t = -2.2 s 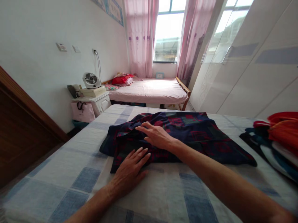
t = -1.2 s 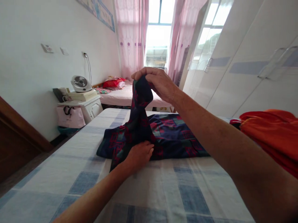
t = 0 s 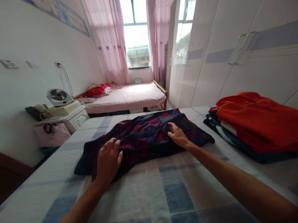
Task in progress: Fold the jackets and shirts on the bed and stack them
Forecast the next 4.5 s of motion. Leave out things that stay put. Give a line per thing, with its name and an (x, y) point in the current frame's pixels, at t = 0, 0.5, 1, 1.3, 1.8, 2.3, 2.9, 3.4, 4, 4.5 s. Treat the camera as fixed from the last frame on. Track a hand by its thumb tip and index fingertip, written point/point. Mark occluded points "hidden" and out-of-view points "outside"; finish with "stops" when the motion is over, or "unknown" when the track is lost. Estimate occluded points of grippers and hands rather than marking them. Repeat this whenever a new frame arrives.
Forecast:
left hand: (120, 151)/(121, 142) (118, 158)/(121, 153) (123, 140)/(121, 147) (131, 141)/(127, 147) (129, 132)/(129, 135) (134, 137)/(136, 133) (140, 150)/(139, 138) (141, 133)/(142, 133) (145, 143)/(145, 134) (124, 173)/(129, 156)
right hand: (169, 133)/(167, 125) (181, 134)/(177, 127) (194, 130)/(189, 127) (193, 130)/(191, 130) (192, 122)/(190, 123) (170, 130)/(173, 132) (172, 138)/(167, 133) (170, 148)/(169, 150) (169, 130)/(169, 130) (180, 151)/(172, 142)

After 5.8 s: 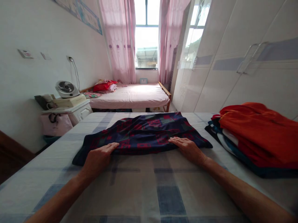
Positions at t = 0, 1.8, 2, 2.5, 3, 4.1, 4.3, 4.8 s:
dark navy shirt with red and green pattern: (147, 134) (148, 158) (147, 157) (148, 157) (150, 154) (147, 160) (148, 160) (150, 159)
left hand: (107, 153)/(119, 144) (128, 125)/(124, 124) (126, 123)/(125, 124) (121, 120)/(121, 123) (126, 123)/(125, 124) (114, 127)/(114, 127) (113, 127)/(111, 126) (118, 124)/(118, 124)
right hand: (181, 145)/(169, 141) (178, 124)/(175, 120) (180, 123)/(179, 124) (185, 128)/(178, 121) (194, 115)/(193, 118) (185, 129)/(185, 127) (186, 128)/(186, 124) (189, 124)/(185, 120)

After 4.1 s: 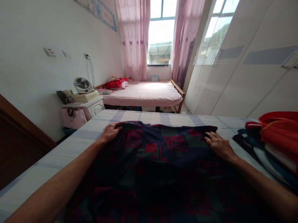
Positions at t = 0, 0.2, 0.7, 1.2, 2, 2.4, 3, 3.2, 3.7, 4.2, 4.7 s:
dark navy shirt with red and green pattern: (158, 168) (159, 169) (162, 168) (164, 165) (164, 188) (164, 189) (156, 182) (156, 181) (159, 183) (151, 182) (146, 180)
left hand: (124, 127)/(124, 127) (123, 128)/(120, 126) (128, 124)/(127, 124) (134, 123)/(134, 122) (114, 156)/(119, 137) (109, 156)/(118, 142) (122, 149)/(122, 149) (117, 148)/(119, 147) (115, 145)/(116, 140) stops
right hand: (205, 137)/(204, 133) (207, 135)/(206, 130) (211, 130)/(205, 125) (208, 128)/(204, 126) (245, 166)/(237, 162) (249, 168)/(231, 159) (226, 149)/(221, 146) (236, 143)/(231, 142) (202, 133)/(199, 131) (154, 137)/(154, 137) (161, 122)/(158, 121)

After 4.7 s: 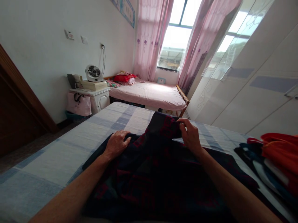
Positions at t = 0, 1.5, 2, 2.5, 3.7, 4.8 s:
dark navy shirt with red and green pattern: (161, 172) (189, 189) (175, 186) (171, 183) (170, 178) (168, 176)
left hand: (130, 137)/(130, 133) (153, 139)/(155, 139) (148, 143)/(152, 154) (149, 144)/(147, 148) (123, 136)/(129, 128) (127, 133)/(130, 129)
right hand: (181, 123)/(177, 122) outside (231, 166)/(230, 160) (225, 166)/(228, 162) (200, 161)/(197, 156) (203, 156)/(204, 150)

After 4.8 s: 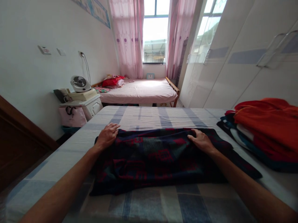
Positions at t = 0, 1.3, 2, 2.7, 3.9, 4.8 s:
dark navy shirt with red and green pattern: (161, 158) (158, 158) (162, 157) (163, 157) (165, 156) (154, 155)
left hand: (118, 131)/(121, 127) (122, 142)/(124, 137) (103, 176)/(106, 167) (112, 167)/(118, 163) (118, 161)/(126, 151) (135, 162)/(137, 162)
right hand: (188, 135)/(190, 130) (227, 140)/(224, 135) (236, 168)/(232, 157) (209, 179)/(202, 165) (213, 170)/(207, 167) (190, 130)/(192, 129)

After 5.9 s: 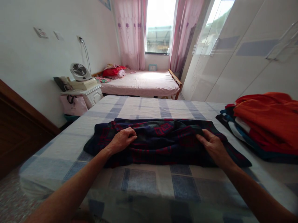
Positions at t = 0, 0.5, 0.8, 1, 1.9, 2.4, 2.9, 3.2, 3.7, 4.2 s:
dark navy shirt with red and green pattern: (161, 142) (163, 142) (164, 142) (163, 143) (159, 141) (158, 142) (160, 143) (159, 143) (152, 140) (150, 143)
left hand: (137, 135)/(136, 137) (124, 141)/(127, 141) (122, 142)/(125, 143) (133, 138)/(132, 138) (153, 160)/(157, 151) (152, 160)/(155, 153) (133, 153)/(134, 146) (133, 154)/(134, 146) (135, 146)/(138, 140) (161, 129)/(161, 131)
right hand: (198, 134)/(195, 133) (200, 140)/(199, 136) (204, 143)/(204, 138) (201, 141)/(205, 135) (166, 133)/(161, 127) (164, 112)/(162, 111) (149, 125)/(149, 127) (145, 127)/(146, 129) (184, 125)/(182, 128) (195, 139)/(196, 137)

